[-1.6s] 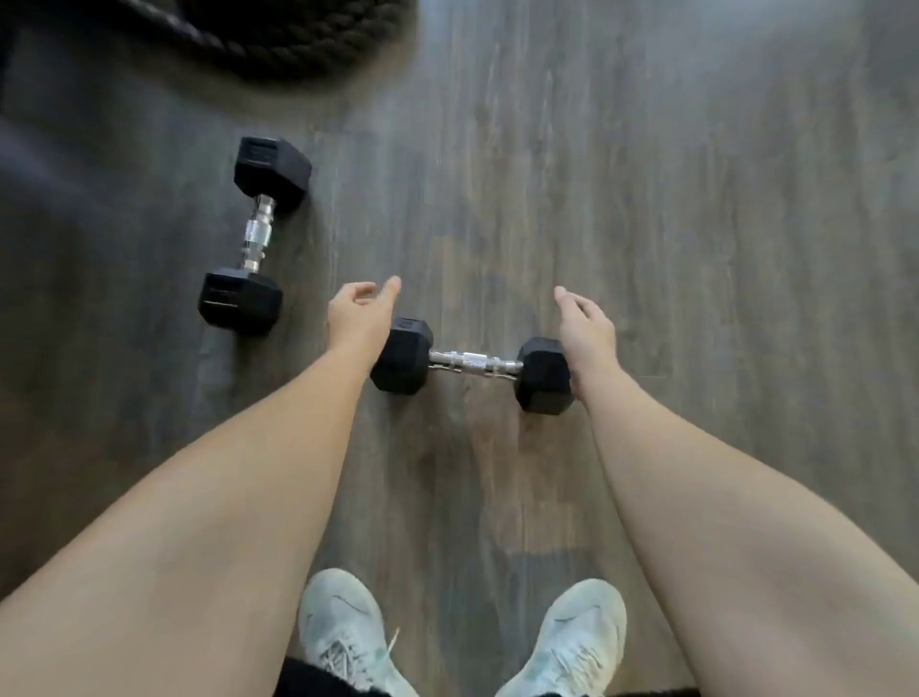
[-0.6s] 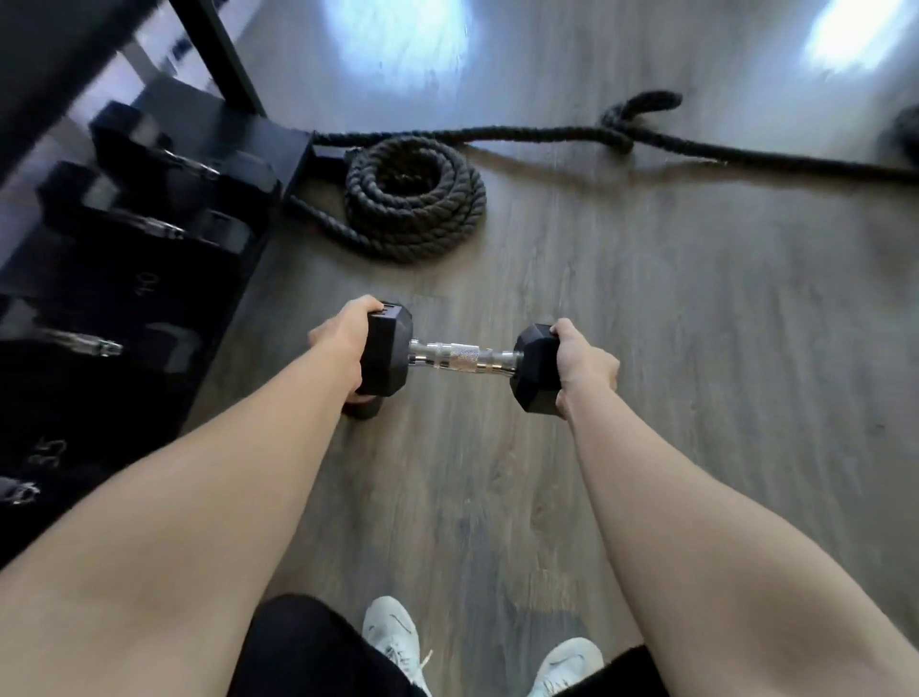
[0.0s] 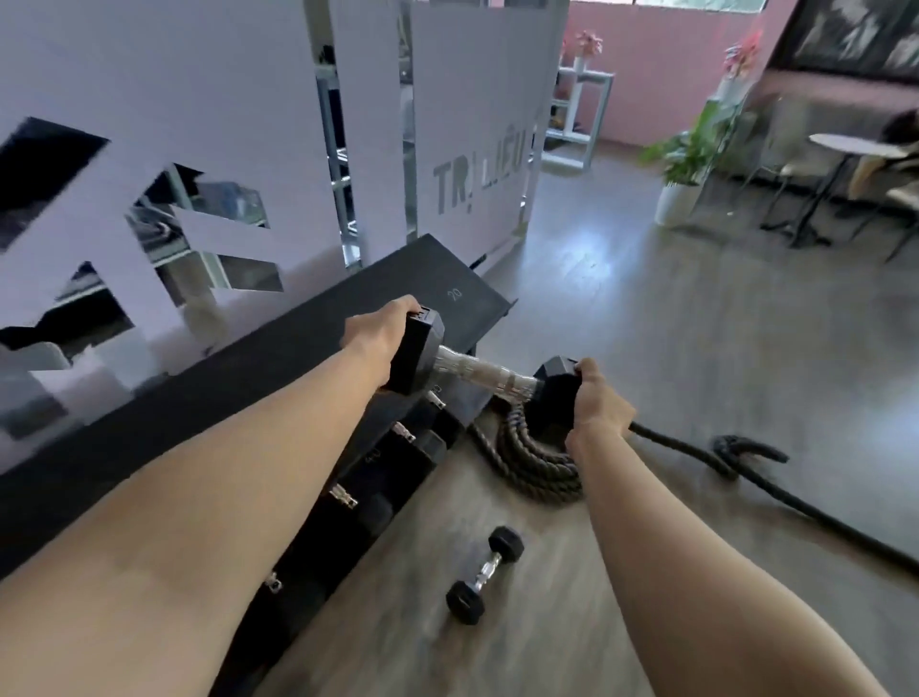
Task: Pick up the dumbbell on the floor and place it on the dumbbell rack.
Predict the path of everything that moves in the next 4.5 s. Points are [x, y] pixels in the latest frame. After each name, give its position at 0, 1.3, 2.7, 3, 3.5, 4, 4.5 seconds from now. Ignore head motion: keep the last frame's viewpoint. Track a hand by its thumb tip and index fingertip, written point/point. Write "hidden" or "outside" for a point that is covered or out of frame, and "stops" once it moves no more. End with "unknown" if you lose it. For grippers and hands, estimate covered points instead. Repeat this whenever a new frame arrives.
black hex dumbbell with chrome handle: [485, 375] [332, 368] [351, 381] stops
left hand: [420, 298]/[402, 323] [295, 331]/[276, 349] [357, 262]/[339, 258] [376, 306]/[362, 311] [457, 436]/[461, 445] [456, 553]/[446, 581] [458, 565]/[457, 582]
right hand: [580, 358]/[586, 390] [378, 356]/[378, 374] [431, 268]/[432, 254] [446, 303]/[445, 293] [507, 395]/[504, 398] [503, 516]/[507, 522] [501, 526]/[508, 534]

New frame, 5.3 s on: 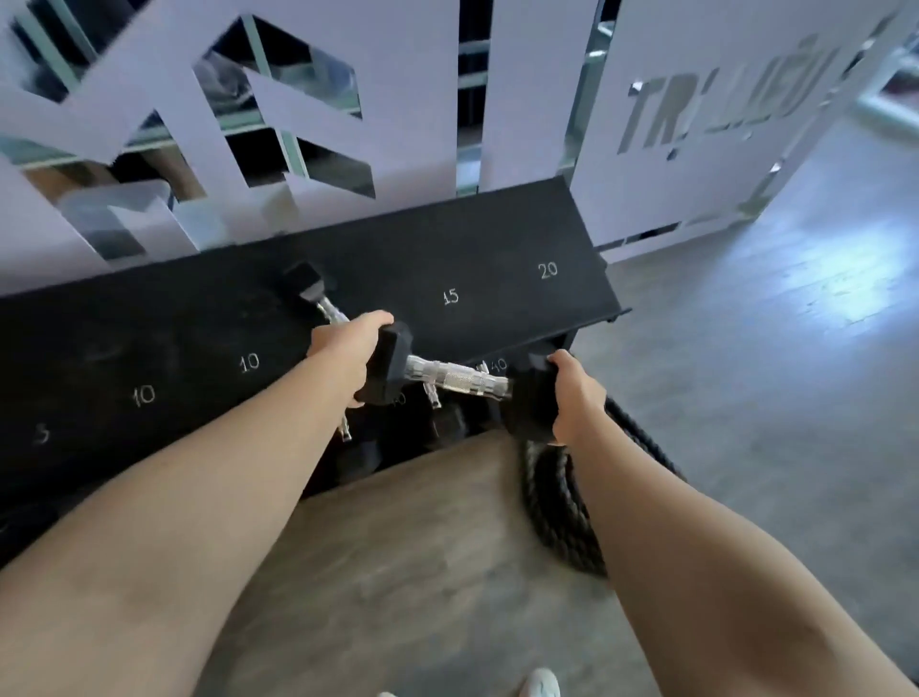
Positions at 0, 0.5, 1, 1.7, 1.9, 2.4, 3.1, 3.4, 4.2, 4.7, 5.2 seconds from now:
black hex dumbbell with chrome handle: [457, 378] [449, 238] [439, 270] [450, 298] stops
left hand: [399, 301]/[365, 324] [431, 153]/[389, 159] [438, 209]/[409, 209] [436, 191]/[426, 201] [448, 172]/[438, 189] [432, 91]/[415, 121] outside outside unknown
right hand: [544, 345]/[550, 367] [520, 262]/[515, 283] [484, 290]/[479, 306] [505, 238]/[502, 244] [523, 209]/[521, 220] [516, 108]/[519, 119] outside/[23, 59] outside outside outside outside

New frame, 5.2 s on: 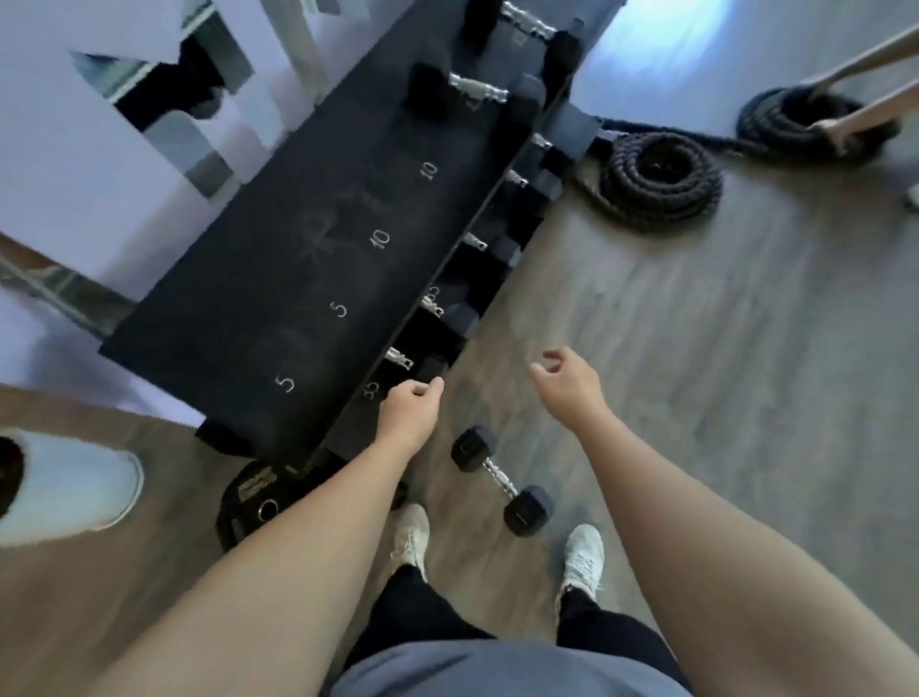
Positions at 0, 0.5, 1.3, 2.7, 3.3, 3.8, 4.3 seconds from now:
large black hex dumbbell: [500, 479] [500, 479] [501, 477] [481, 480] [404, 419] [372, 404] [374, 407]
left hand: [440, 377]/[440, 401] [484, 400]/[474, 414] [490, 428]/[478, 432] [454, 435]/[448, 447] [366, 380]/[361, 391] [336, 362]/[327, 372] [332, 364]/[327, 384]
right hand: [531, 363]/[542, 357] [552, 439]/[557, 442] [546, 492]/[547, 497] [532, 488]/[532, 491] [457, 411]/[452, 417] [427, 403]/[425, 408] [424, 413]/[416, 403]

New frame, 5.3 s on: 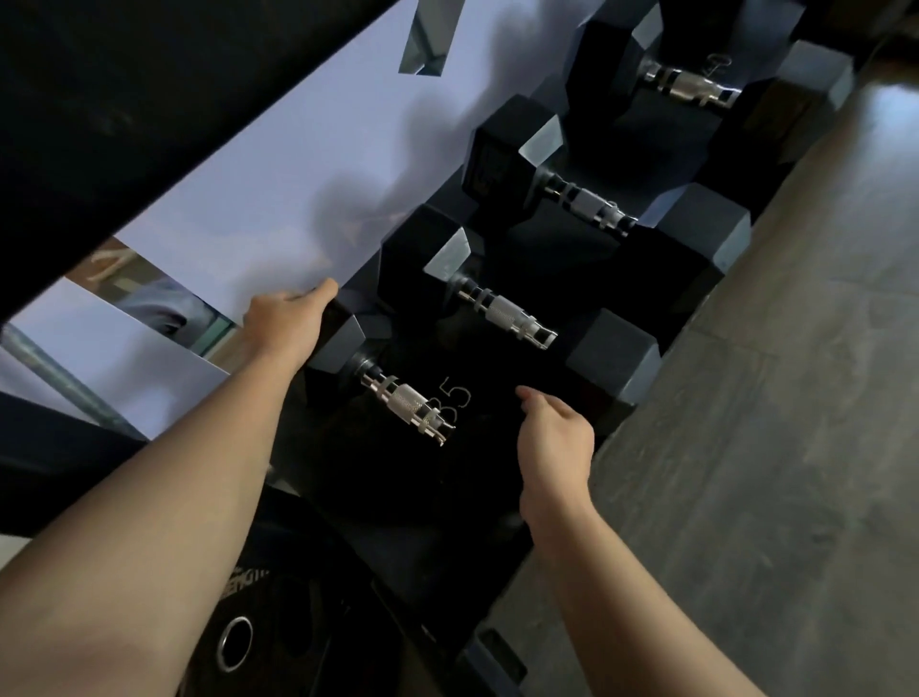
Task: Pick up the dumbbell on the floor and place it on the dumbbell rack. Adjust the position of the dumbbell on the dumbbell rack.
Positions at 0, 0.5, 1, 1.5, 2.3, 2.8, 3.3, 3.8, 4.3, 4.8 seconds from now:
large black hex dumbbell: [406, 402] [403, 406] [409, 427] [403, 445] [402, 437] hidden hidden hidden hidden hidden
left hand: [330, 280]/[313, 326] [334, 280]/[315, 323] [349, 294]/[327, 336] [332, 312]/[311, 354] [372, 278]/[359, 316] outside unknown
right hand: [531, 403]/[516, 385] [477, 400]/[455, 418] [489, 430]/[460, 429] [486, 443]/[480, 450] [504, 395]/[490, 404] outside unknown

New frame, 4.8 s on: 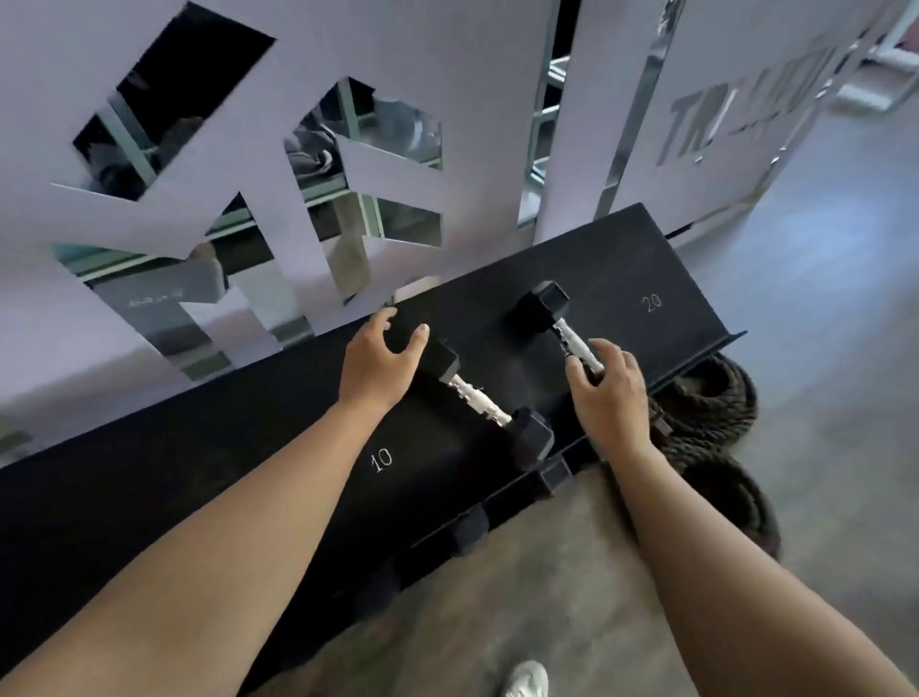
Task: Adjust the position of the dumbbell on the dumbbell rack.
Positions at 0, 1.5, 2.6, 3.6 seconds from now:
left hand: [423, 326]/[396, 310] [473, 331]/[456, 325] [575, 284]/[563, 284] [572, 285]/[549, 280]
right hand: [570, 362]/[585, 346] [526, 429]/[510, 428] [624, 368]/[611, 371] [624, 370]/[611, 377]

